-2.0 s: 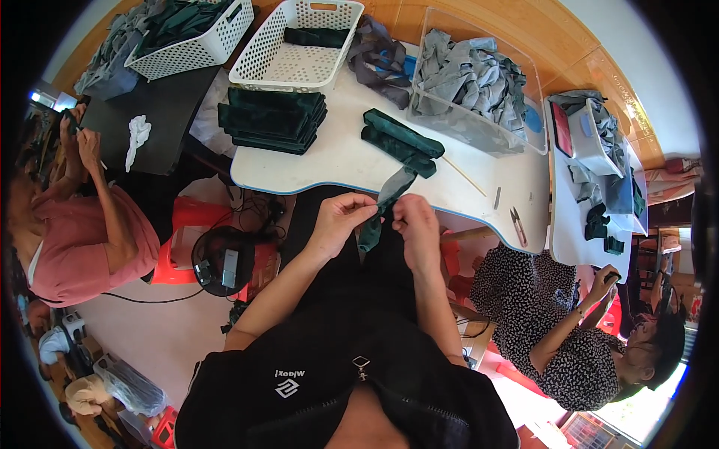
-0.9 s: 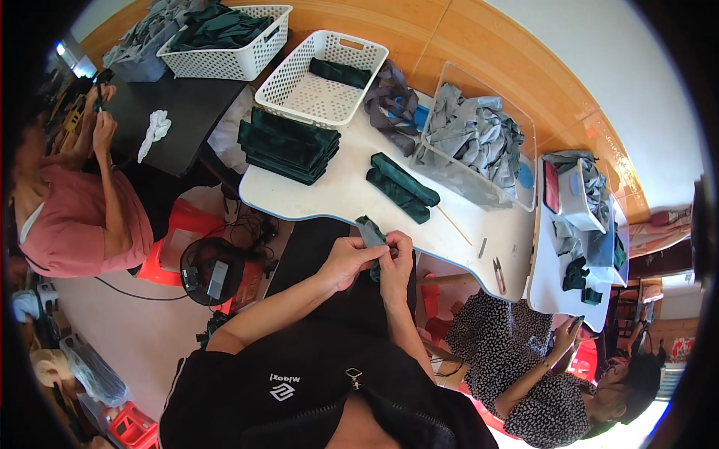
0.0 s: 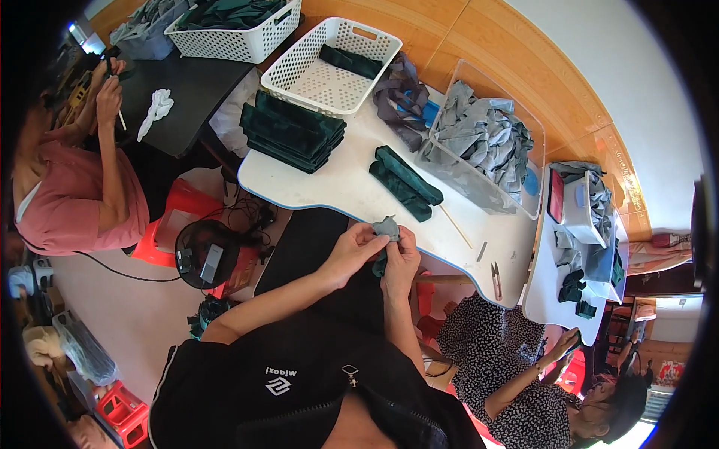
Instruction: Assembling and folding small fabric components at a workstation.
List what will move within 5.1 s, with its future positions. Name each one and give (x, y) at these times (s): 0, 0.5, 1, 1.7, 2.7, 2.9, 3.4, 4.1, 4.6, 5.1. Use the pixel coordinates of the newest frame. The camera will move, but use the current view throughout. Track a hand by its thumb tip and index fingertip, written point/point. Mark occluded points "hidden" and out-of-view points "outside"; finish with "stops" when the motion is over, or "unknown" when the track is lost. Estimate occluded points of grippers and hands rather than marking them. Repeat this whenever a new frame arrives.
green velvet strip with gray backing: (384, 237) (362, 240) (335, 267) (388, 283) (403, 194) stops
green velvet strip with gray backing: hidden hidden hidden hidden hidden (535, 135) (425, 194) (409, 238) (430, 243) (422, 250)
left hand: (379, 247)/(378, 248) (364, 226)/(357, 229) (372, 259)/(369, 256) (375, 293)/(381, 285) (456, 252)/(459, 233) (459, 254)/(462, 230) (403, 214)/(420, 207) (412, 236)/(424, 235) (413, 258)/(412, 253) (405, 263)/(407, 261)
right hand: (384, 253)/(386, 241) (355, 258)/(357, 252) (349, 285)/(343, 304) (421, 328)/(394, 301) (527, 191)/(532, 180) (526, 156)/(527, 146) (443, 220)/(441, 215) (410, 260)/(405, 259) (414, 255)/(419, 249) (411, 261)/(412, 259)

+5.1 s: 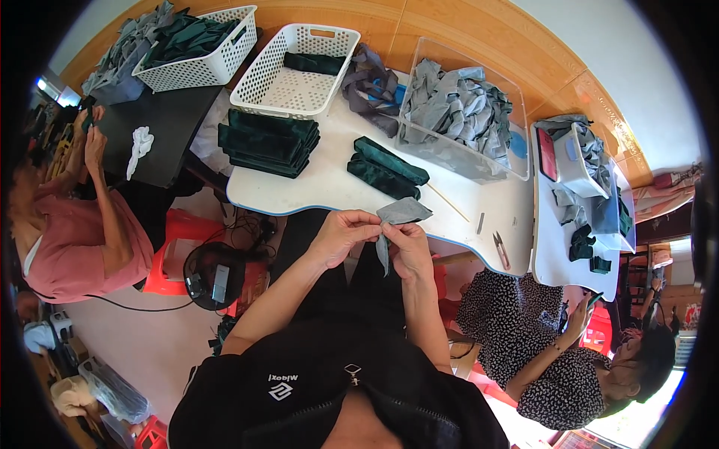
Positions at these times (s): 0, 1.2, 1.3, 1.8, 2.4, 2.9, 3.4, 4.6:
green velvet strip with gray backing: (389, 224) (385, 241) (383, 238) (376, 246) (369, 229) (345, 269) (363, 263) (368, 240)
left hand: (373, 241)/(375, 239) (381, 251)/(386, 252) (375, 237)/(378, 242) (374, 249)/(376, 248) (372, 234)/(363, 230) (372, 254)/(363, 250) (356, 276)/(360, 263) (353, 258)/(355, 249)
right hand: (381, 238)/(382, 236) (388, 246)/(387, 236) (385, 248)/(385, 239) (374, 247)/(372, 232) (369, 246)/(370, 236) (354, 271)/(348, 282) (406, 276)/(357, 279) (385, 230)/(381, 214)

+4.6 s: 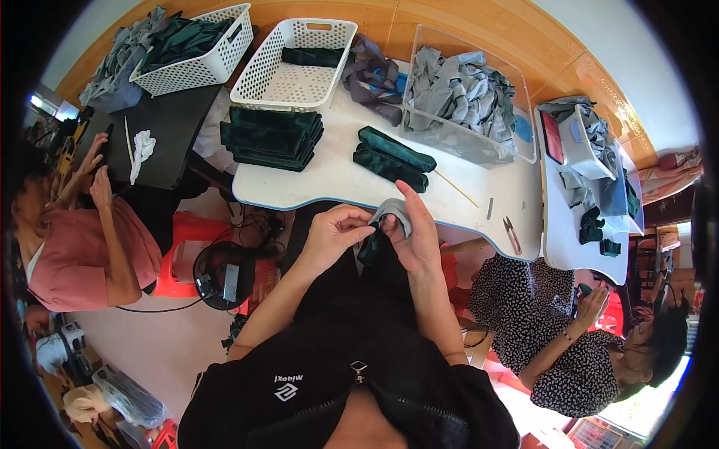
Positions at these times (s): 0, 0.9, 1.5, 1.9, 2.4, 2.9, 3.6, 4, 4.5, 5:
green velvet strip with gray backing: (381, 223) (373, 208) (380, 217) (357, 223) (383, 226) (380, 208) (356, 239) (369, 234) (368, 228) (400, 180)
left hand: (366, 243)/(367, 233) (373, 233)/(375, 230) (387, 228)/(389, 227) (361, 233)/(368, 238) (383, 229)/(383, 226) (379, 227)/(373, 221) (376, 229)/(366, 234) (352, 235)/(356, 217) (358, 236)/(359, 228) (373, 187)/(368, 172)
right hand: (397, 212)/(393, 196) (383, 224)/(382, 215) (383, 233)/(382, 220) (371, 248)/(364, 226) (383, 243)/(387, 231) (388, 228)/(388, 216) (358, 252)/(354, 256) (387, 248)/(362, 249) (399, 255)/(394, 229) (445, 203)/(445, 199)

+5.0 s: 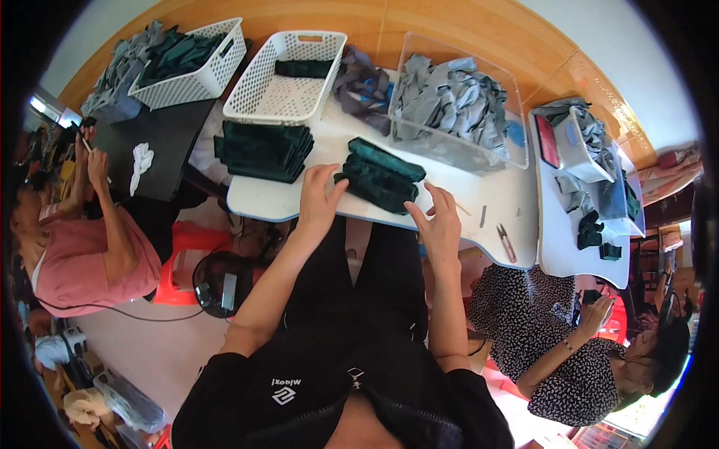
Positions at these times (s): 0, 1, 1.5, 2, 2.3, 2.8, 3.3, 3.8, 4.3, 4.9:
green velvet strip with gray backing: (374, 190) (370, 176) stops
green velvet strip with gray backing: hidden (408, 59) (355, 216) (353, 233) (375, 222) (373, 235) (366, 225) (370, 243) stops
left hand: (343, 199)/(338, 184) (376, 203)/(388, 186) (334, 209)/(354, 205) (348, 221)/(360, 221) (357, 233)/(352, 221) (363, 247)/(366, 243) (362, 233)/(364, 225) (359, 232)/(368, 244) (368, 250)/(373, 254) (367, 250)/(372, 251)
right hand: (413, 213)/(414, 208) (443, 106)/(439, 108) (367, 257)/(365, 249) (362, 257)/(362, 257) (373, 243)/(373, 242) (371, 242)/(373, 243) (371, 245)/(370, 236) (374, 250)/(373, 238) (373, 251)/(375, 234) (371, 251)/(375, 241)

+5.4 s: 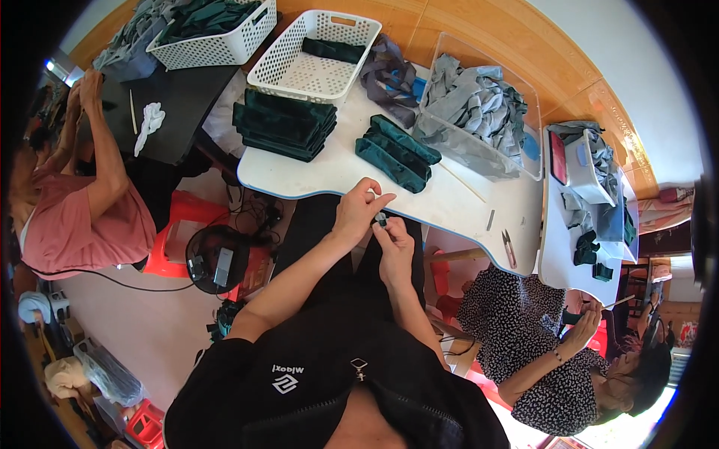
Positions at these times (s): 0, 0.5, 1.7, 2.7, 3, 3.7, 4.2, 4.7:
green velvet strip with gray backing: (380, 214) (371, 236) (378, 225) (395, 219) (391, 220) (385, 214) (383, 217) (387, 212)
left hand: (391, 212)/(378, 211) (377, 231)/(382, 225) (356, 240)/(356, 229) (380, 246)/(379, 243) (384, 242)/(382, 238) (382, 228)/(383, 222) (386, 225)/(386, 219) (389, 222)/(388, 216)
right hand: (374, 239)/(376, 242) (392, 263)/(358, 253) (410, 247)/(406, 225) (386, 240)/(392, 228) (392, 239)/(390, 229) (391, 237)/(390, 226) (388, 239)/(389, 228) (393, 239)/(396, 232)

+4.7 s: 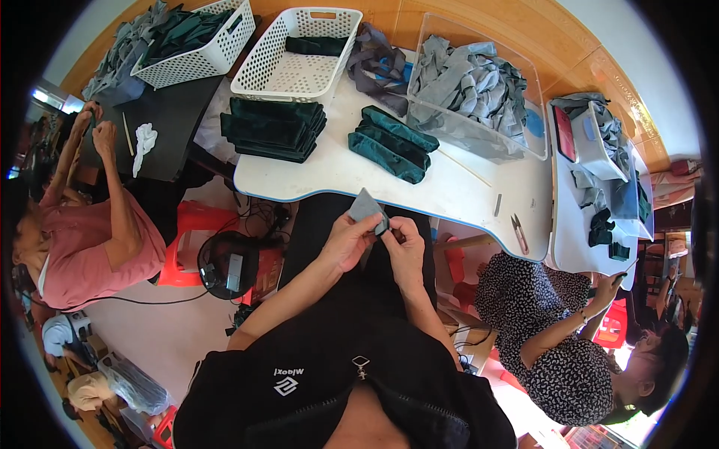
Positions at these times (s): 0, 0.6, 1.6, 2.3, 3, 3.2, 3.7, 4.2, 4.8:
green velvet strip with gray backing: (372, 214) (382, 214) (378, 225) (376, 241) (386, 220) (383, 217) (370, 225) (330, 288) (360, 272)
left hand: (373, 226)/(373, 218) (377, 245)/(376, 239) (366, 228)/(370, 225) (381, 251)/(382, 246) (384, 243)/(381, 239) (378, 231)/(375, 229) (368, 217)/(355, 218) (379, 265)/(366, 257) (351, 287)/(356, 278)
right hand: (381, 242)/(383, 234) (383, 241)/(385, 232) (379, 248)/(381, 234) (377, 252)/(372, 235) (386, 239)/(386, 229) (383, 239)/(385, 228) (359, 242)/(360, 236) (328, 304)/(330, 309) (404, 274)/(367, 303)

